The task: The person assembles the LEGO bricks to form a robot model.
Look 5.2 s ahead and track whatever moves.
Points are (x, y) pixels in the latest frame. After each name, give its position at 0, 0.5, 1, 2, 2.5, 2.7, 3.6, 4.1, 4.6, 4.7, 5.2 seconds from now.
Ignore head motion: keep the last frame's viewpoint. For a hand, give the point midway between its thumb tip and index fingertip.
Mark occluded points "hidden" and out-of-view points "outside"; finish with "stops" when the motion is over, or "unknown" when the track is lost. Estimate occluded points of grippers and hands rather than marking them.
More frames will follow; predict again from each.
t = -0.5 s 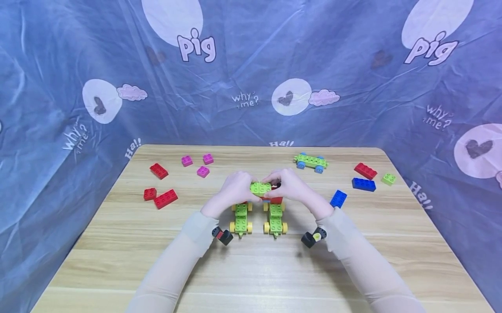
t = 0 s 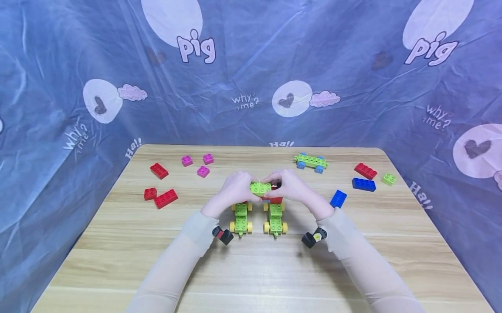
blue 2x4 brick: (339, 199) (339, 199) (339, 199) (339, 199) (339, 199) (339, 199) (337, 200) (337, 201) (336, 201) (337, 201) (338, 189)
left hand: (267, 195) (267, 195) (267, 192) (256, 189) stops
right hand: (268, 190) (268, 189) (268, 187) (319, 176) (338, 191) (340, 194) (340, 202) (342, 202) (343, 203) (344, 203) (346, 191)

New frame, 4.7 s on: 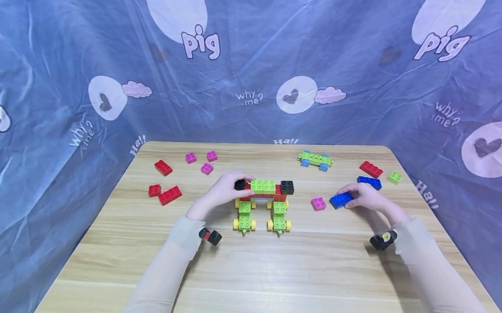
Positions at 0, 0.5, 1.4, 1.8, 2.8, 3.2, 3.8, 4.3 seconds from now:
blue 2x4 brick: (342, 200) (344, 187) (308, 165) (287, 163) (264, 179) stops
right hand: (348, 201) (351, 189) (314, 166) (292, 164) (267, 180) (267, 183) (266, 183) (262, 181)

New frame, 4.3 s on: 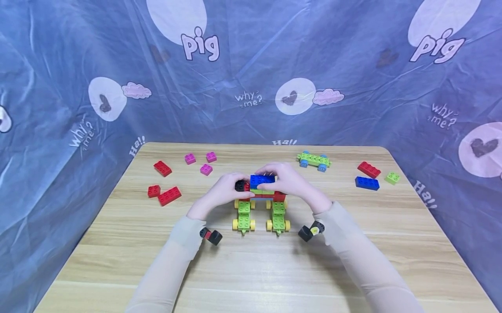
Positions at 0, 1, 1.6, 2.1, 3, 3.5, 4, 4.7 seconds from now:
right hand: (261, 181) (260, 183) (259, 183) (260, 184) (261, 184) (261, 182) (272, 174) (343, 165)

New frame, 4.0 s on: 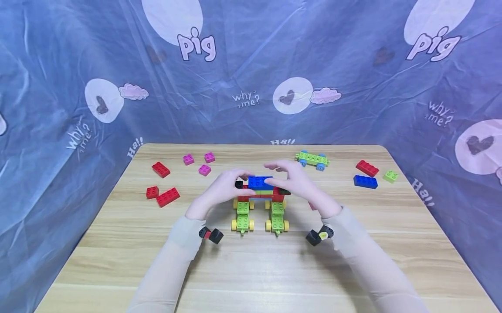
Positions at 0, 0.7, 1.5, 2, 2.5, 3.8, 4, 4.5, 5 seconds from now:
blue 2x4 brick: (366, 182) (366, 182) (364, 180) (365, 180) (365, 180) (352, 174) (343, 172) (316, 163) (292, 159)
right hand: (270, 173) (341, 164) (367, 176) (367, 179) (367, 180) (356, 174) (348, 171) (321, 163) (296, 159)

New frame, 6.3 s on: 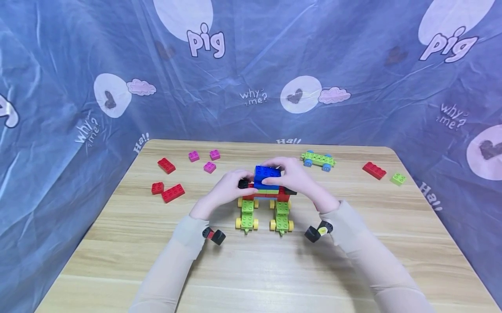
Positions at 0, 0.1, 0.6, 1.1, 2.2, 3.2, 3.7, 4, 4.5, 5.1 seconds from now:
right hand: (267, 173) (267, 173) (266, 176) (265, 178) (266, 178) (277, 178) stops

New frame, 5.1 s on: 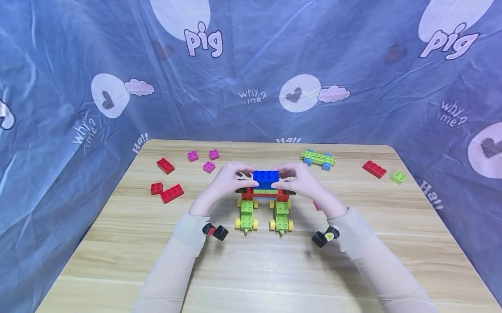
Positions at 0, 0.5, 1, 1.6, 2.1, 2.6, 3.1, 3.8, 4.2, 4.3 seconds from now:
left hand: (262, 177) (263, 177) (263, 177) (262, 178) (262, 178) (262, 178) (263, 179) (249, 173) (224, 171) (217, 172)

